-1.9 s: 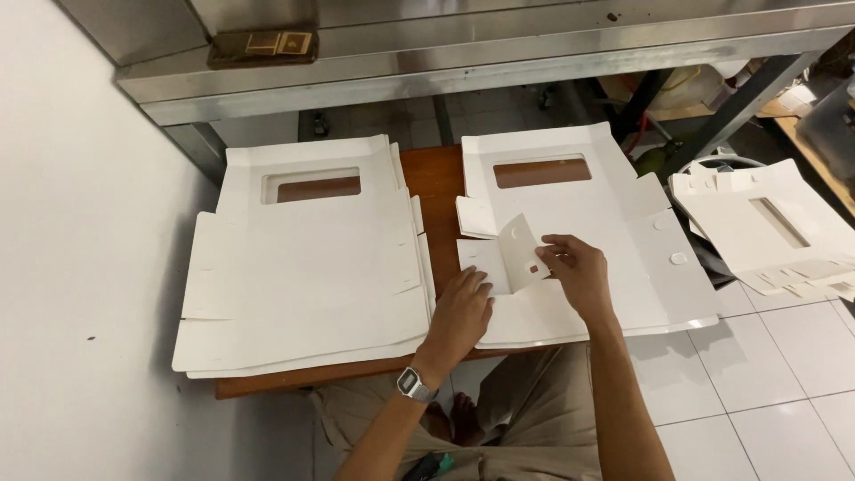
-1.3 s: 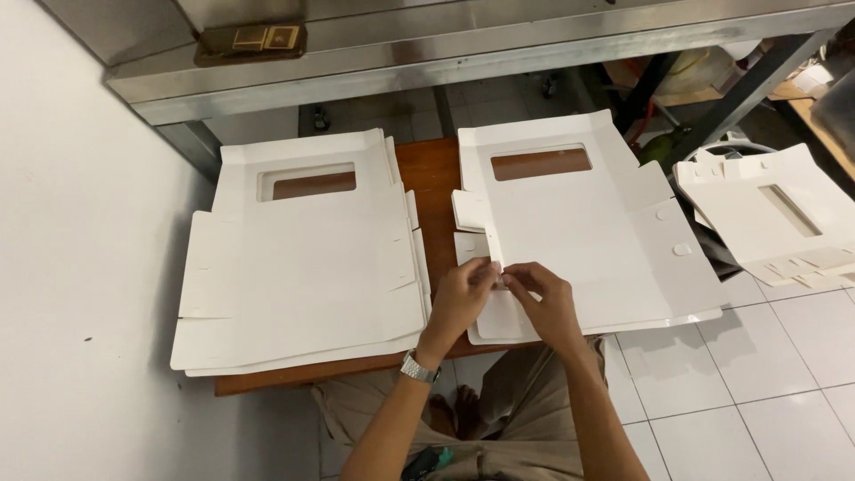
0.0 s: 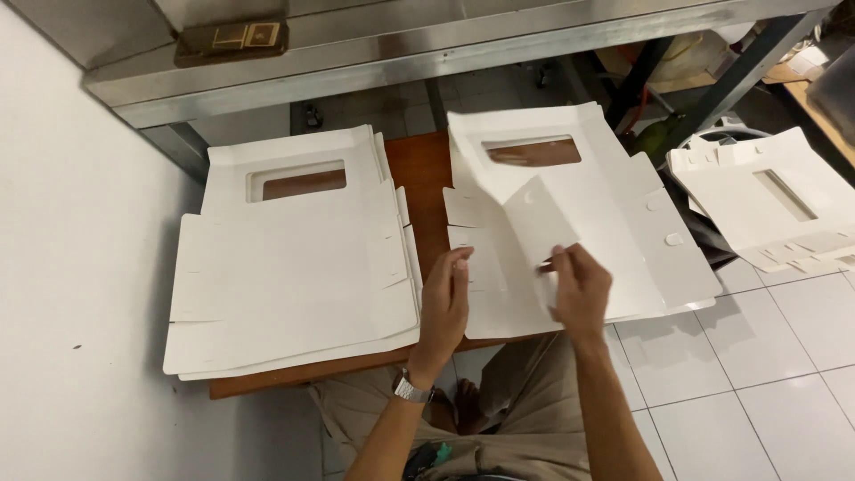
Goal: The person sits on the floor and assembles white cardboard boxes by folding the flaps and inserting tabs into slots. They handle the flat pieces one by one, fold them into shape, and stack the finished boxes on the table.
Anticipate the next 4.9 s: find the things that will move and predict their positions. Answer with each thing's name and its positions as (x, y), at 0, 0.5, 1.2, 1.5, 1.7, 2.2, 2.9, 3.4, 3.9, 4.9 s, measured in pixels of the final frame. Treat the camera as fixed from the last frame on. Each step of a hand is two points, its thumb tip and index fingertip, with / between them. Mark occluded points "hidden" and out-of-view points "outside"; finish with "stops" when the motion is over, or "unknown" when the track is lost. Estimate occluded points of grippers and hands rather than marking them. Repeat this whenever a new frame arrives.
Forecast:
large white windowed box blank: (574, 220) (588, 193) (547, 250) (411, 264) (332, 271) (292, 252) (292, 252) (292, 252) hidden hidden
large white windowed box blank: (488, 274) (488, 274) (488, 274) (488, 274) (488, 274) (488, 274) (571, 213) (391, 272) (269, 269) (335, 263)
left hand: (462, 259)/(474, 246) (459, 255)/(494, 244) (433, 269)/(443, 216) (296, 294)/(271, 274) (219, 288)/(215, 280) (263, 260)/(249, 229) (418, 309)/(413, 283) (330, 286)/(323, 248) (189, 277)/(149, 251) (278, 195)/(264, 175)
right hand: (564, 246)/(553, 264) (606, 285)/(601, 255) (617, 280)/(651, 270) (533, 273)/(541, 276) (442, 253)/(446, 241) (438, 334)/(466, 264) (568, 294)/(547, 272) (407, 439)/(392, 354) (410, 275)/(431, 243) (374, 377)/(342, 327)

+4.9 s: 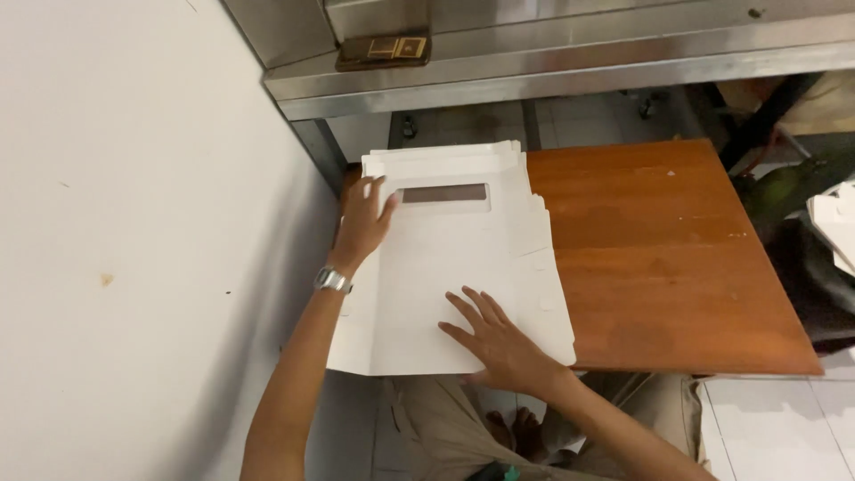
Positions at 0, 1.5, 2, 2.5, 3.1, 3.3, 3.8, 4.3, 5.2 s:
large white windowed box blank: (448, 265) (488, 234) (488, 234) (488, 234) hidden hidden hidden hidden hidden
stack of large white box blanks: (452, 265) (452, 265) (452, 265) (452, 265) (452, 265) (452, 265) (452, 265) (347, 286) (443, 281)
bunch of smaller white box blanks: (836, 224) outside (785, 253) (566, 265) (451, 272) (451, 276) (454, 272) (457, 274) (444, 274)
small white windowed box blank: hidden hidden hidden (566, 278) (438, 287) (442, 292) stops
right hand: (459, 381)/(439, 327) outside unknown

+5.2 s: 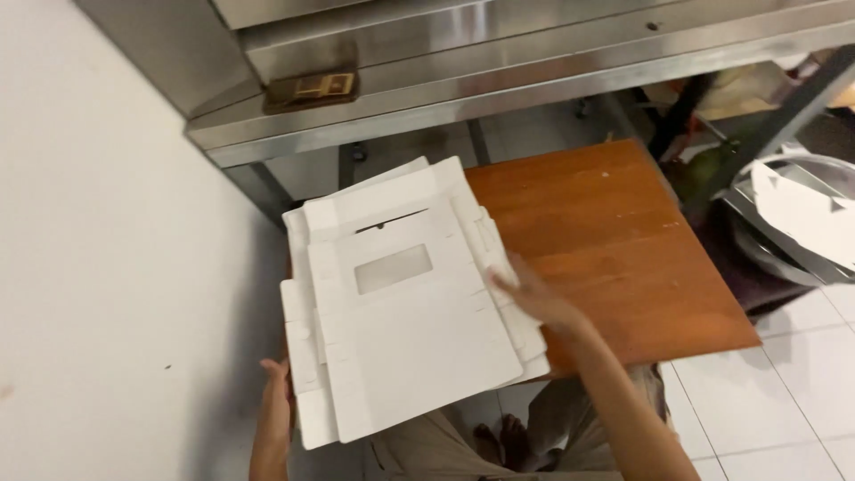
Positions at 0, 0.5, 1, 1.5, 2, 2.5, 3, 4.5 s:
stack of large white box blanks: (407, 301) (531, 256) (619, 215) stops
bunch of smaller white box blanks: (407, 294) (531, 254) (625, 212) (630, 208) (630, 208) (630, 208) (630, 208) hidden
small white windowed box blank: (412, 318) (527, 276) (629, 229) (631, 226) (631, 226) (631, 226) (626, 231) (391, 252)
left hand: (267, 359)/(300, 354) (442, 306)/(407, 271) (551, 261)/(509, 226) (541, 270)/(531, 233) (556, 273)/(552, 242) (556, 278)/(549, 245) (553, 283)/(553, 246) (315, 240)/(323, 229)
right hand: (487, 271)/(497, 259) (615, 271)/(635, 215) (702, 228)/(731, 187) (612, 251)/(624, 233) (560, 314)/(572, 264) (556, 317)/(567, 269) (592, 290)/(582, 287) (513, 236)/(508, 242)

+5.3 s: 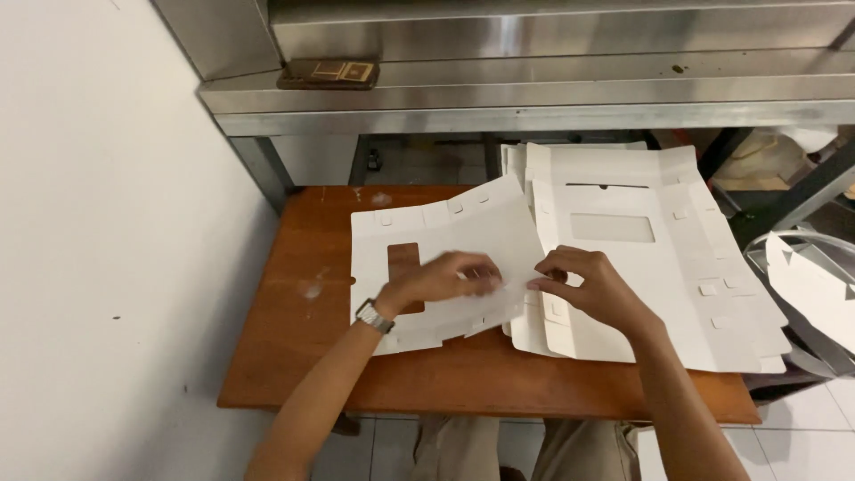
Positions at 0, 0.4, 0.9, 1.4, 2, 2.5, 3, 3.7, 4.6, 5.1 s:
small white windowed box blank: (441, 267) (416, 256) (423, 300) (418, 300) (411, 315) (425, 279) (484, 196) (521, 202) (505, 197) (491, 178)
left hand: (492, 286)/(492, 281) (446, 210)/(421, 167) (383, 231)/(355, 213) (372, 217)/(362, 191) (367, 216)/(360, 198) (356, 190)/(357, 183) (496, 155)/(484, 147) (534, 167)/(518, 148) (540, 186)/(536, 177) (540, 182)/(532, 172)
right hand: (535, 290)/(534, 285) (498, 283)/(499, 277) (494, 253)/(503, 214) (504, 244)/(509, 204) (488, 260)/(482, 242) (479, 232)/(467, 243) (536, 160)/(518, 137) (554, 145)/(551, 145) (552, 162)/(554, 152) (552, 157)/(557, 144)

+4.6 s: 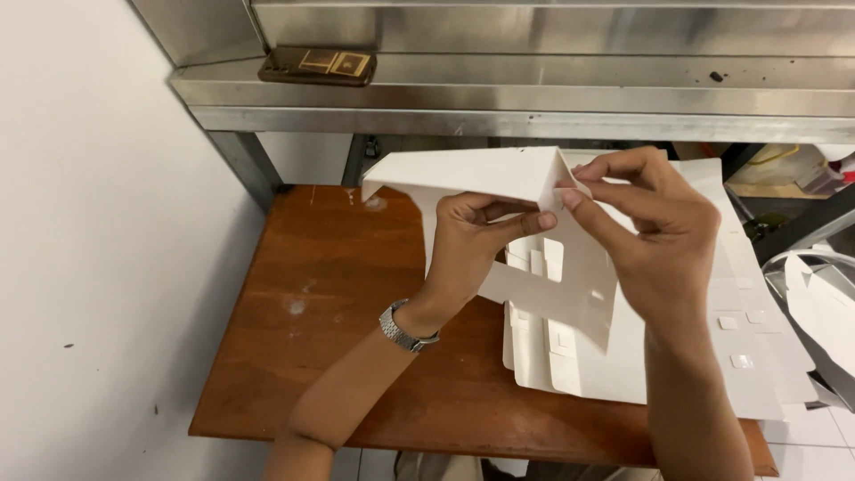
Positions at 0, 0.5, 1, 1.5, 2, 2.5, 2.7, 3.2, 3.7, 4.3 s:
small white windowed box blank: (508, 220) (491, 199) (487, 192) (482, 189) (472, 189) (450, 198) (445, 199) (441, 204) (431, 209) (468, 161)
left hand: (551, 223)/(546, 210) (550, 218)/(542, 205) (549, 219)/(541, 202) (549, 217)/(541, 199) (547, 225)/(542, 198) (532, 216)/(521, 189) (523, 211)/(506, 183) (533, 219)/(523, 196) (524, 214)/(517, 192) (519, 216)/(516, 187)
right hand: (566, 196)/(570, 185) (567, 191)/(575, 177) (566, 192)/(573, 180) (564, 189)/(571, 183) (568, 192)/(577, 194) (552, 203)/(554, 204) (552, 203)/(556, 191) (549, 205)/(555, 202) (549, 209)/(544, 204) (532, 288)/(495, 211)

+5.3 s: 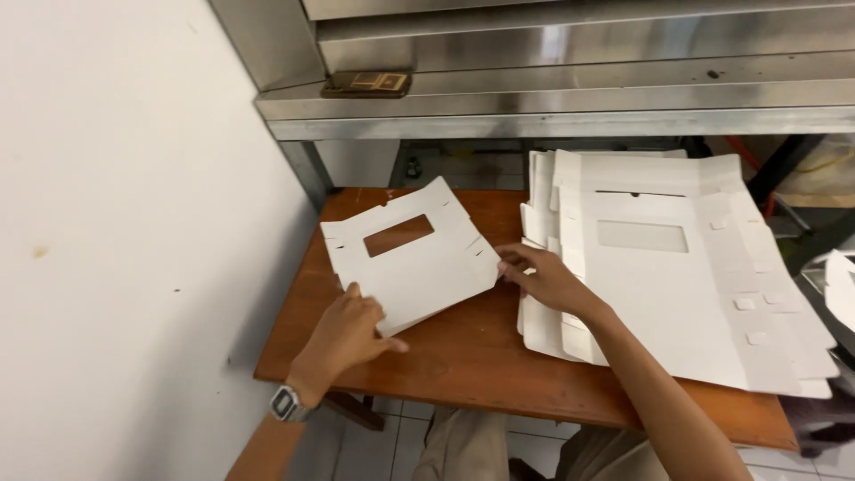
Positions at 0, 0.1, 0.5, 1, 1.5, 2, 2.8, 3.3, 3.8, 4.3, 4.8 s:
small white windowed box blank: (412, 257) (411, 252) (406, 259) (408, 253) (385, 209) (398, 199) (406, 191) (402, 197) (398, 191) (391, 192) (401, 194)
left hand: (399, 344)/(382, 323) (441, 331)/(419, 294) (486, 288)/(477, 292) (482, 291)/(472, 290) (466, 294)/(466, 286) (477, 283)/(478, 275) (475, 280)/(476, 271) (477, 278)/(475, 266) (471, 274)/(467, 259) (466, 273)/(462, 256) (461, 290)/(452, 267)
right hand: (502, 267)/(496, 247) (504, 254)/(499, 237) (498, 275)/(492, 270) (484, 293)/(487, 289) (481, 286)/(479, 280) (490, 270)/(490, 273) (487, 271)/(490, 276) (484, 275)/(491, 281) (474, 276)/(476, 273) (471, 280)/(469, 274) (479, 277)/(462, 257)

